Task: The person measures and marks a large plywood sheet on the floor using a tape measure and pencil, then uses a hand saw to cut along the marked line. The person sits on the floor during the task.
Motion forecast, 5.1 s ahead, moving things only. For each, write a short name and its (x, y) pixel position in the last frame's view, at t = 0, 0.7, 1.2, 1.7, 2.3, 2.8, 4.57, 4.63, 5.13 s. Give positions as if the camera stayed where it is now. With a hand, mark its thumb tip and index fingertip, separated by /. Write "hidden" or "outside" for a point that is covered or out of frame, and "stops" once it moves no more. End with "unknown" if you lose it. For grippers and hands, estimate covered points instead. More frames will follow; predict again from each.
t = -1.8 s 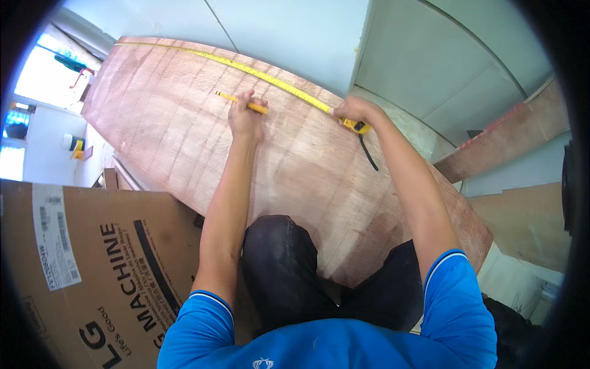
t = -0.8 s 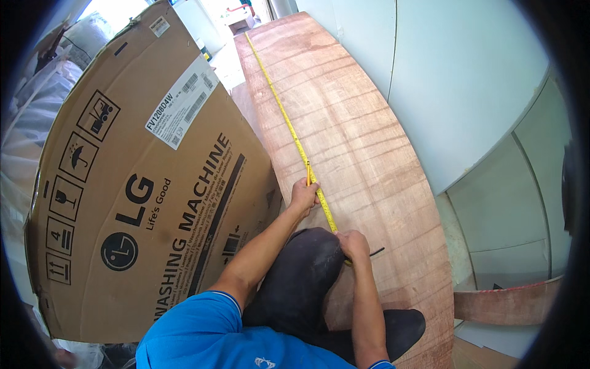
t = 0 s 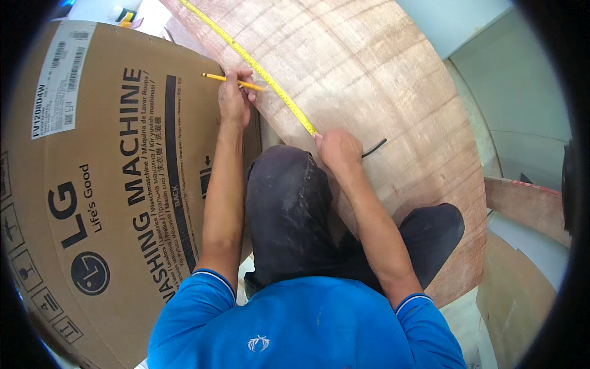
yellow tape measure: (308, 126) (291, 109) (278, 98) (283, 90) (283, 92) (282, 90) (290, 98) stops
yellow pencil: (233, 81) (255, 81) (233, 95) (239, 86) (247, 91) (250, 92) (255, 96) stops
left hand: (232, 71)/(250, 75) (268, 84)/(267, 78) (247, 91)/(244, 88) (253, 81)/(251, 76) (263, 86)/(259, 84) (269, 89)/(265, 93) (263, 92)/(265, 93) (270, 92)/(270, 92) (276, 95)/(272, 97)
right hand: (316, 137)/(327, 145) (306, 134)/(303, 111) (306, 133)/(290, 108) (297, 133)/(292, 102) (293, 136)/(289, 100) (292, 136)/(289, 100) (302, 138)/(298, 107) stops

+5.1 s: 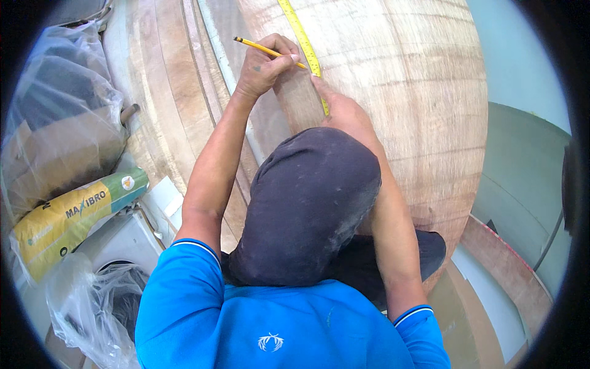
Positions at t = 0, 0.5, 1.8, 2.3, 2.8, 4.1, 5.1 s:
yellow tape measure: (314, 66) (313, 62) (307, 63) (307, 62) (308, 62) (362, 81) (388, 145)
yellow pencil: (269, 52) (272, 54) (268, 55) (268, 55) (267, 54) outside outside
left hand: (296, 58)/(289, 59) (297, 58)/(291, 59) (292, 60)/(286, 62) (292, 60)/(286, 61) (291, 60)/(286, 61) (339, 2)/(336, 6) outside
right hand: (312, 126)/(319, 79) (312, 128)/(320, 77) (307, 133)/(314, 81) (309, 132)/(315, 82) (308, 132)/(315, 80) (376, 78)/(359, 70) (397, 128)/(384, 131)

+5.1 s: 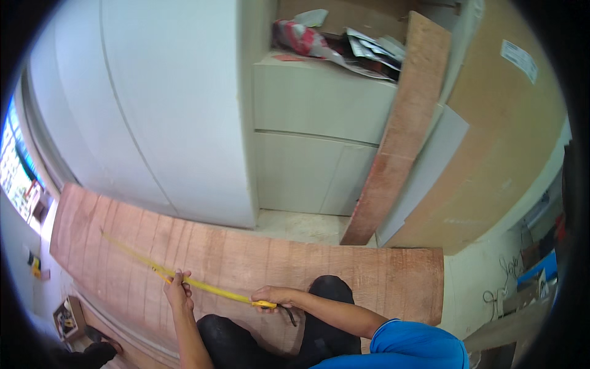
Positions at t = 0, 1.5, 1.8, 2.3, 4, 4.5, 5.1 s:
yellow tape measure: (264, 304) (366, 278) stops
yellow pencil: (169, 279) (219, 289) (209, 286) (122, 299) (158, 329) outside outside
long narrow plywood plank: (403, 134) (403, 134) (415, 137) (381, 185) (270, 237) (227, 315) (234, 327)
left hand: (180, 270)/(178, 270) (235, 295)/(230, 292) (224, 292)/(221, 290) (143, 304)/(143, 301) (166, 333)/(161, 313) outside outside
right hand: (252, 297)/(254, 303) (387, 228)/(399, 219) (411, 151)/(424, 151) (406, 144)/(408, 139) (368, 105)/(379, 81) (254, 285)/(255, 276) (264, 316)/(276, 322)

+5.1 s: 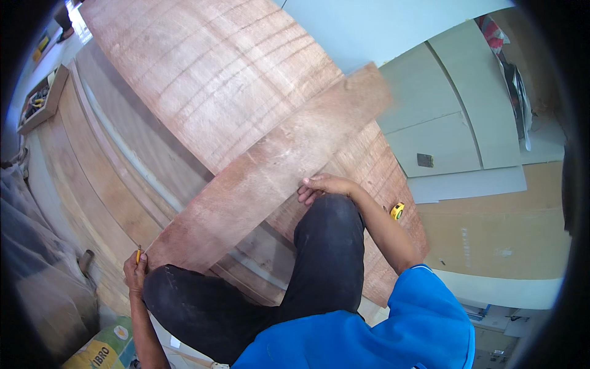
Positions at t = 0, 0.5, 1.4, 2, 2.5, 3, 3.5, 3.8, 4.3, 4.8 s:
long narrow plywood plank: (277, 169) (271, 169) (260, 167) (260, 167) (254, 183) (244, 185) (245, 184) (254, 183) (254, 183) (246, 184)
left hand: (143, 253)/(144, 259) (143, 264)/(145, 268) stops
right hand: (303, 179)/(302, 194) (327, 120)/(349, 101) (323, 115)/(348, 98) (324, 112)/(348, 94) unknown

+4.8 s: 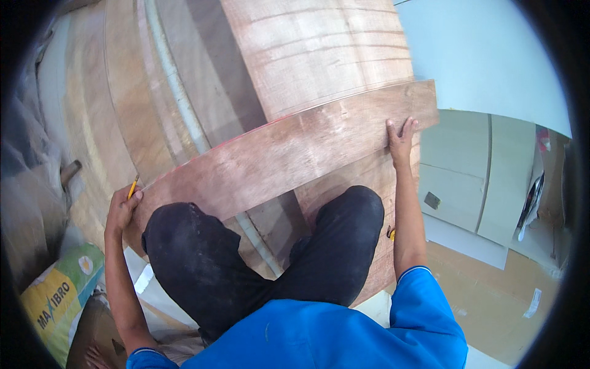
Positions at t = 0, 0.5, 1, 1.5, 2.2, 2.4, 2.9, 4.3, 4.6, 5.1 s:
yellow pencil: (133, 187) (133, 189) (132, 190) (131, 190) (157, 78) (338, 46) (431, 72) hidden hidden (465, 65)
long narrow plywood plank: (290, 152) (330, 136) (337, 135) (322, 141) (334, 141) (356, 139) (411, 135) (345, 146) (402, 145) (480, 188)
left hand: (140, 193)/(137, 199) (141, 193)/(138, 199) (140, 193)/(139, 198) (140, 193)/(141, 194) (186, 71)/(178, 84) (335, 52)/(331, 54) (414, 75)/(410, 71) (186, 149)/(179, 160) (163, 118)/(151, 135) (504, 93)/(514, 66)
right hand: (386, 122)/(409, 117) (386, 122)/(410, 118) (384, 119)/(407, 105) (357, 125)/(399, 102) (352, 125)/(396, 102) unknown

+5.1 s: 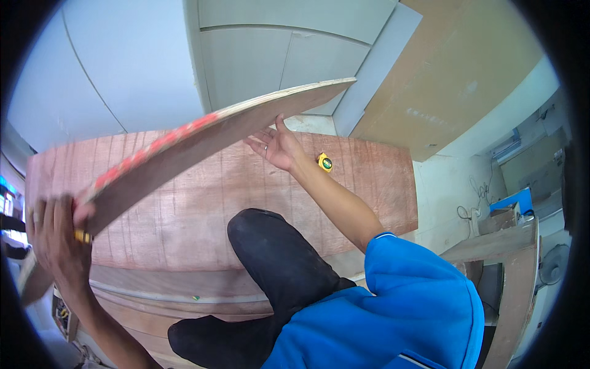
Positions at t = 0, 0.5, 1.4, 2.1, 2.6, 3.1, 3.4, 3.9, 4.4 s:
yellow tape measure: (324, 163) (324, 163) (324, 163) (322, 164) (151, 232) (174, 257) (175, 265) (180, 303) (184, 300)
yellow pencil: (83, 236) outside hidden (189, 233) (164, 322) (164, 322) (164, 322) (164, 322) hidden
long narrow plywood plank: (189, 143) (216, 32) (336, 79) (319, 74) stops
left hand: (78, 212)/(63, 198) outside (160, 172)/(164, 188) (197, 235)/(192, 228) (182, 191)/(174, 177) (203, 228)/(193, 226) (199, 238)/(201, 236) (190, 288)/(195, 290) (190, 285)/(196, 289)
right hand: (280, 112)/(254, 124) (279, 39)/(296, 19) (372, 31)/(368, 30) (319, 168)/(319, 155) (168, 170)/(165, 161) (195, 216)/(196, 218) (198, 228)/(199, 226) (181, 121)/(187, 121) (183, 121)/(190, 117)

